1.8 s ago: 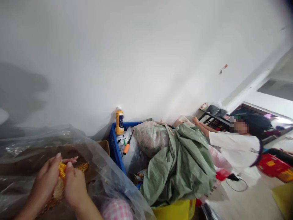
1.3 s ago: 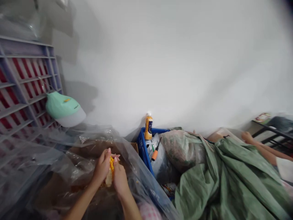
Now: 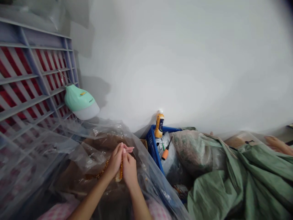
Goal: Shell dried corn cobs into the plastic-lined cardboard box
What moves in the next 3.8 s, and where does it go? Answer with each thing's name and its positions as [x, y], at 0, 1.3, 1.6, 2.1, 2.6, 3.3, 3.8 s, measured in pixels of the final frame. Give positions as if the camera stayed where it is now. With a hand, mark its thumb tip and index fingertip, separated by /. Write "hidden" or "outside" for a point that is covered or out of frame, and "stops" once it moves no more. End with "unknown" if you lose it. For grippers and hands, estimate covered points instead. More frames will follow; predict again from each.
partly shelled corn cob: [120, 169] [119, 158] [119, 157] [120, 155] [120, 158] [114, 153] [116, 156]
left hand: [124, 144]/[126, 148] [119, 142]/[122, 147] [118, 142]/[121, 146] [117, 140]/[122, 144] [118, 142]/[118, 145] [109, 140]/[113, 144] [110, 141]/[113, 145]
right hand: [124, 149]/[117, 151] [118, 157]/[118, 157] [121, 157]/[115, 160] [117, 157]/[118, 157] [124, 154]/[117, 168] [119, 156]/[114, 163] [127, 153]/[118, 164]

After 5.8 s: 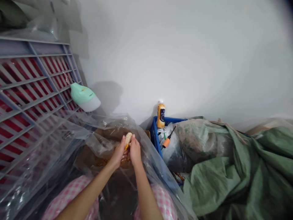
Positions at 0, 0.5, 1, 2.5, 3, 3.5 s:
partly shelled corn cob: [128, 141] [123, 141] [120, 146] hidden hidden hidden
left hand: [126, 136]/[126, 150] [120, 136]/[127, 140] [118, 140]/[124, 145] unknown
right hand: [135, 136]/[127, 141] [122, 143]/[123, 149] [122, 147]/[119, 153] unknown

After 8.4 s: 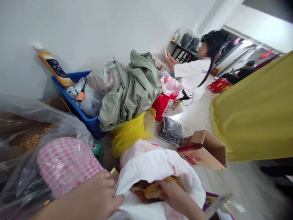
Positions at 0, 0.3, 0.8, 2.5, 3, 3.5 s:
full yellow corn cob: [155, 190] [178, 205] [131, 189] outside outside outside
white sack of corn: [158, 180] [161, 183] [169, 199] hidden hidden hidden
right hand: [162, 194]/[155, 188] outside/[197, 204] [166, 160]/[158, 170] outside outside outside

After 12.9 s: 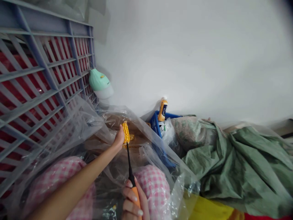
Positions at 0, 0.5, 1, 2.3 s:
orange-handled screwdriver: [132, 182] [126, 181] [129, 182] [132, 190]
left hand: [121, 125]/[128, 129] [121, 125]/[129, 128] [121, 125]/[128, 127] [131, 123]/[133, 126]
right hand: [137, 180]/[129, 187] [129, 182]/[128, 181] [130, 179]/[127, 179] [135, 180]/[127, 191]

